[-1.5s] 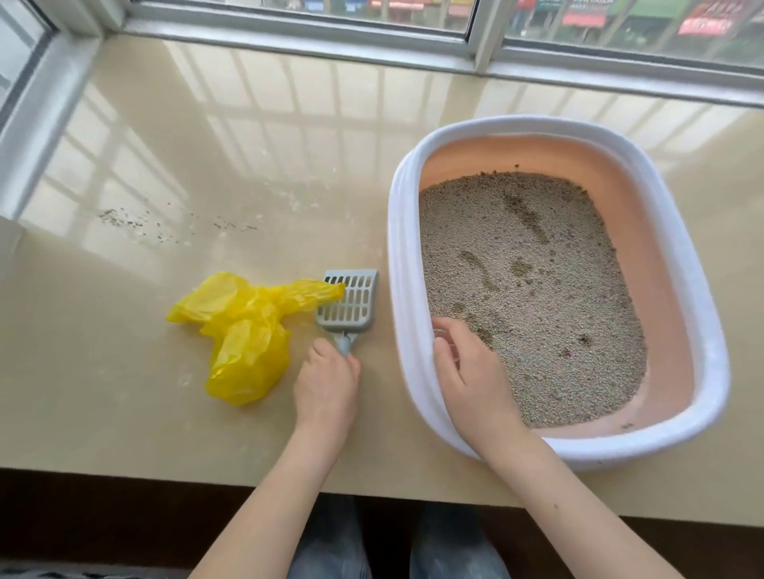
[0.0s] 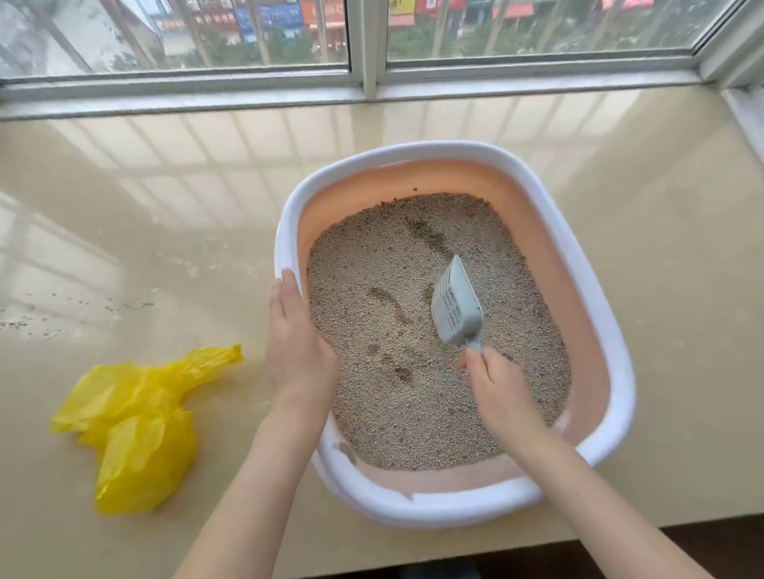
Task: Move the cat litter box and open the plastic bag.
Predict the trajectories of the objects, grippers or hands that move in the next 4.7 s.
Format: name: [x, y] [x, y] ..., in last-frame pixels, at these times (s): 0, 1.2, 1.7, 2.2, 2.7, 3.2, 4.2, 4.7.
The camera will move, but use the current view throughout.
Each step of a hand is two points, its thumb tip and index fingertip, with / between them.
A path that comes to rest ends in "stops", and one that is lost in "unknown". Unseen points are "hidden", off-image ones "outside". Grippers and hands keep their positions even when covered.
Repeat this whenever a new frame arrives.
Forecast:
gray-blue slotted litter scoop: [461, 313] [427, 310] [444, 210] [437, 280] [413, 227] [369, 214] [403, 354] [357, 399]
left hand: [305, 334]/[281, 268] [326, 320]/[338, 326] [330, 317]/[341, 324] [329, 317]/[338, 325] [330, 315]/[338, 322] [331, 314]/[339, 325] [326, 305]/[341, 319] [326, 303]/[340, 319]
right hand: [469, 346]/[459, 369] [440, 325]/[439, 324] [462, 220]/[457, 216] [465, 290]/[456, 292] [434, 243]/[432, 230] [391, 223]/[384, 217] [422, 335]/[425, 344] [386, 382]/[376, 384]

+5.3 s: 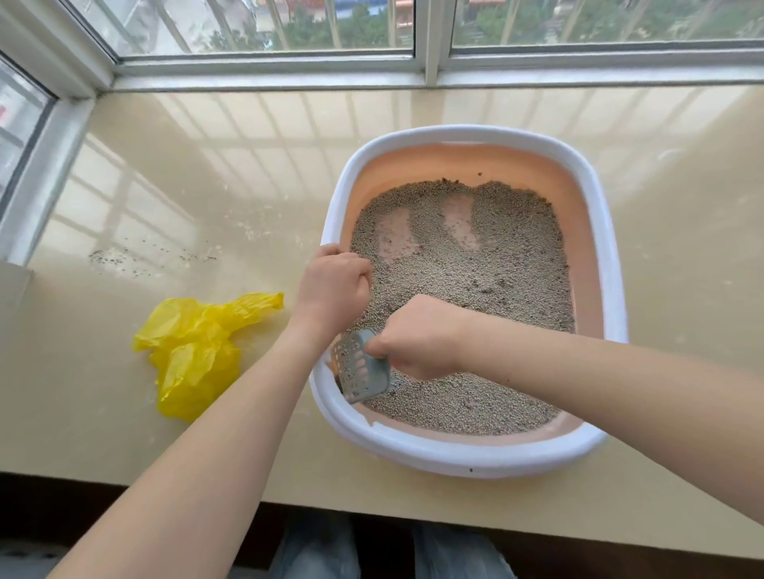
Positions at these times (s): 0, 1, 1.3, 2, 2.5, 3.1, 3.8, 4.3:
gray-blue slotted litter scoop: [365, 363] [361, 352] [362, 351] [421, 271] [386, 330] [392, 361] [385, 348] [388, 361]
left hand: [356, 274]/[364, 291] [357, 271]/[368, 290] [351, 277]/[362, 292] [350, 259]/[369, 249] [326, 288]/[344, 270] [329, 297]/[345, 280] [337, 291]/[348, 279] [334, 297]/[346, 282]
right hand: [394, 346]/[388, 351] [384, 344]/[377, 342] [386, 336]/[384, 340] [450, 266]/[458, 281] [394, 300]/[417, 304] [443, 382]/[444, 374] [404, 349]/[416, 382] [406, 347]/[418, 360]

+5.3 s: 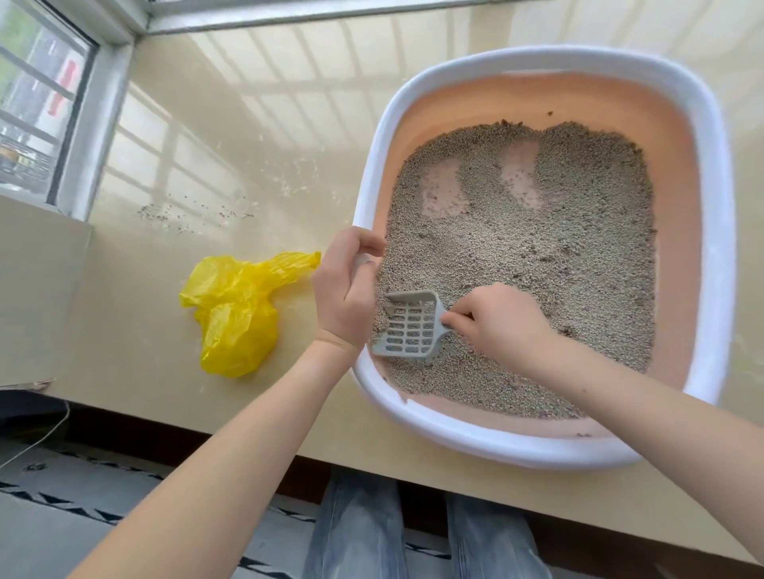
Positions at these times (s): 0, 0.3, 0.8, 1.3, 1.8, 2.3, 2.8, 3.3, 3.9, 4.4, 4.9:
gray-blue slotted litter scoop: [415, 324] [435, 306] [463, 301] [650, 346] [499, 279] [616, 302] [612, 289] [512, 192] [593, 156] [586, 334] [485, 376]
left hand: [370, 261]/[382, 249] [367, 262]/[382, 249] [367, 262]/[384, 249] [418, 270]/[423, 267] [407, 251]/[420, 254] [404, 249]/[420, 254] [402, 248]/[418, 255] [403, 251]/[419, 257] [403, 253]/[418, 259] [395, 251]/[410, 255] [393, 248]/[405, 253]
right hand: [439, 309]/[463, 332] [451, 297]/[464, 308] [496, 282]/[487, 283] [684, 321]/[689, 326] [531, 279]/[529, 296] [692, 293]/[683, 288] [675, 292]/[680, 293] [534, 189]/[551, 203] [603, 198]/[578, 187] [589, 380]/[572, 377] [534, 394]/[535, 393]

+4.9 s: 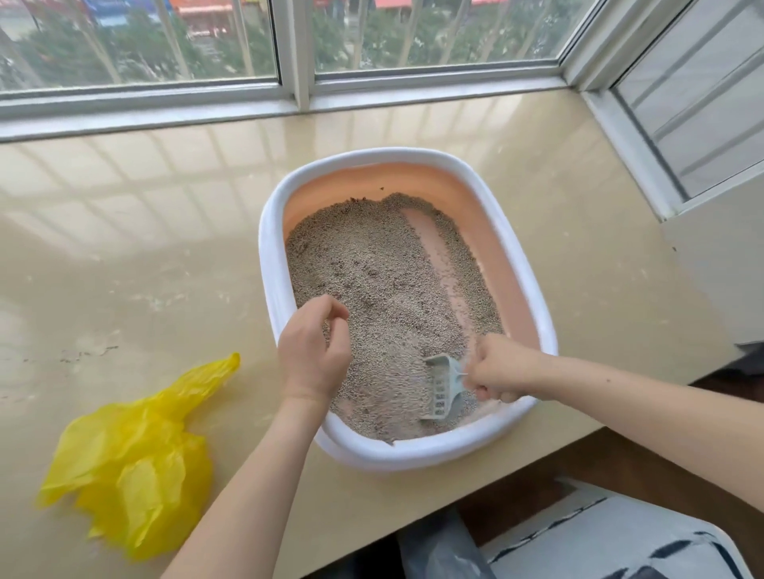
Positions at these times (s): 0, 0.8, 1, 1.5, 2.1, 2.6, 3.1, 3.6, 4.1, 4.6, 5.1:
gray-blue slotted litter scoop: [448, 386] [400, 272] [368, 234] [346, 235] [420, 288] [436, 326] [458, 336] [465, 331] stops
yellow plastic bag: [137, 460] [137, 460] [137, 460] [137, 460] [137, 460] [137, 460] [137, 460] [137, 460] [146, 431] [171, 413] [475, 272]
left hand: [334, 319]/[344, 319] [339, 318]/[349, 320] [342, 318]/[351, 320] [341, 317]/[348, 320] [342, 322]/[350, 325] [342, 324]/[352, 327] [346, 326]/[355, 327] [371, 334]/[358, 310] [182, 439]/[80, 425] [199, 483]/[128, 429] [521, 448]/[558, 326]
right hand: [474, 384]/[476, 382] [430, 281]/[428, 297] [414, 237]/[392, 227] [390, 230]/[367, 227] [507, 315]/[460, 287] [517, 364]/[476, 332] [506, 359]/[515, 349] [385, 309]/[376, 272] [190, 426]/[174, 399] [154, 434]/[160, 385] [569, 237]/[559, 166]

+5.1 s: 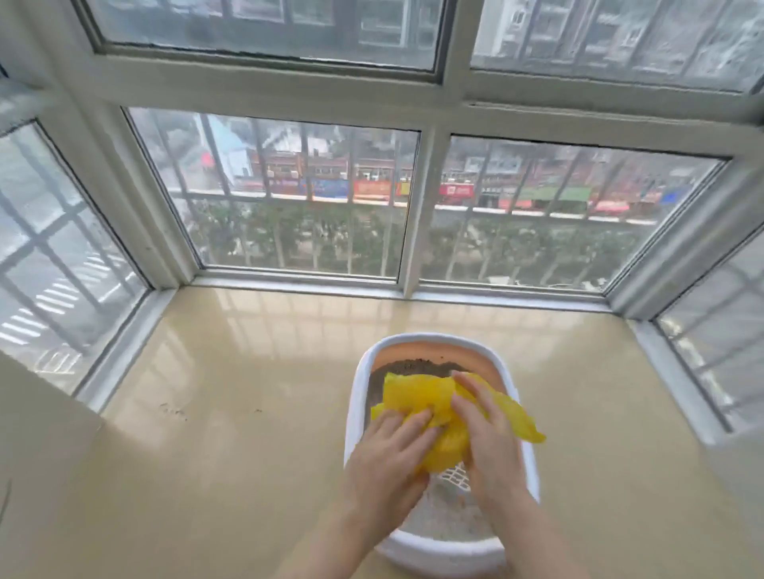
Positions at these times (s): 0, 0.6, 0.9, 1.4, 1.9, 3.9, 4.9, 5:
yellow plastic bag: [439, 412] [525, 391] [535, 388] [498, 423] [487, 390] [463, 350] [469, 389] [462, 388]
left hand: [425, 479]/[441, 429] [409, 455]/[437, 468] [589, 423]/[548, 381] [540, 379]/[527, 395] [409, 351]/[391, 364] [425, 336]/[430, 338] [463, 356]/[484, 354] [440, 354]/[473, 351]
right hand: [450, 399]/[451, 376] [620, 379]/[625, 357] [627, 359]/[616, 333] [578, 386]/[607, 320] [618, 357]/[615, 343] [490, 427]/[477, 400] [483, 335]/[526, 265] [504, 338]/[494, 309]

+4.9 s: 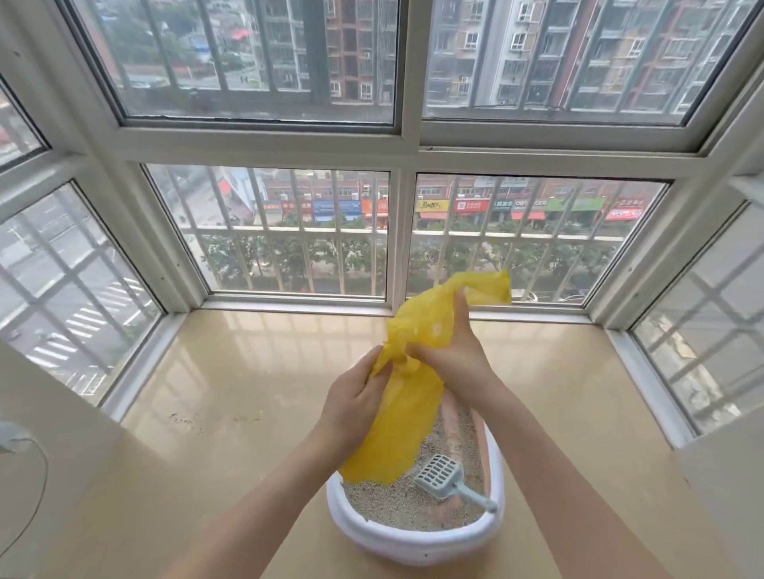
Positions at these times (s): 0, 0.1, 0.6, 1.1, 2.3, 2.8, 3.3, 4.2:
yellow plastic bag: [403, 388] [400, 388] [415, 456] [404, 416] [401, 442] [387, 452] [392, 450] [273, 434]
left hand: [388, 360]/[405, 358] [371, 359]/[394, 356] [412, 381]/[407, 351] [355, 364]/[355, 378] [389, 386]/[409, 380] [382, 405]/[376, 343] [360, 398]/[356, 394] [259, 386]/[255, 381]
right hand: [408, 344]/[448, 286] [429, 346]/[426, 322] [419, 361]/[410, 369] [446, 396]/[434, 376] [397, 394]/[446, 327] [420, 382]/[411, 366] [407, 385]/[402, 368] [312, 434]/[312, 444]

